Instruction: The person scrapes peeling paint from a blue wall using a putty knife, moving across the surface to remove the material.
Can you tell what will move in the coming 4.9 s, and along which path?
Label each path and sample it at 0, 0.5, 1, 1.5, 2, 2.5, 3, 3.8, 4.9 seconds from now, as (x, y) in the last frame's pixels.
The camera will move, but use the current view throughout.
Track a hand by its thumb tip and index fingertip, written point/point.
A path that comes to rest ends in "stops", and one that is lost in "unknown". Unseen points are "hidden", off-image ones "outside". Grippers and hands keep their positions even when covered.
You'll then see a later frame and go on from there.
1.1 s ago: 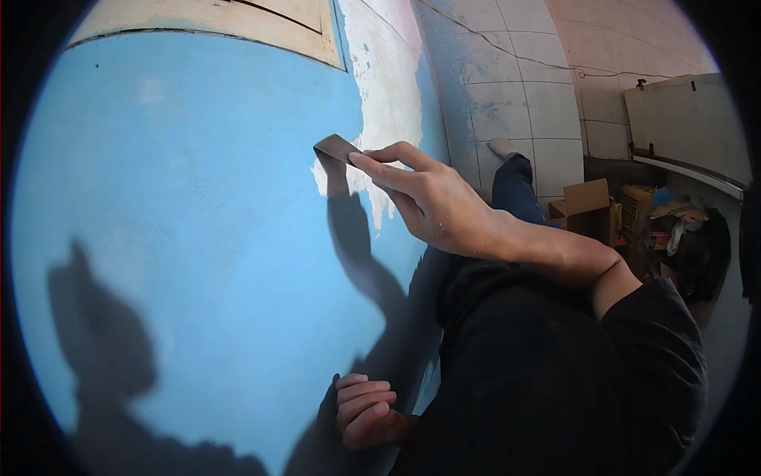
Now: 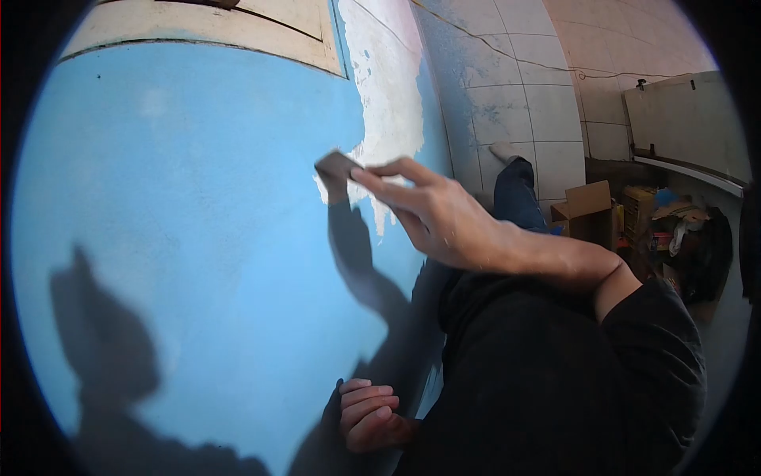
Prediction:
metal putty knife: (344, 168) (342, 174) (337, 156) (341, 173) (341, 190) (341, 183) (341, 175) (346, 198) (337, 209)
right hand: (396, 210)/(362, 175) (399, 220)/(360, 186) (395, 196)/(350, 161) (396, 213)/(358, 180) (396, 225)/(357, 195) (399, 223)/(360, 188) (396, 215)/(357, 180) (400, 234)/(361, 204) (396, 239)/(355, 212)

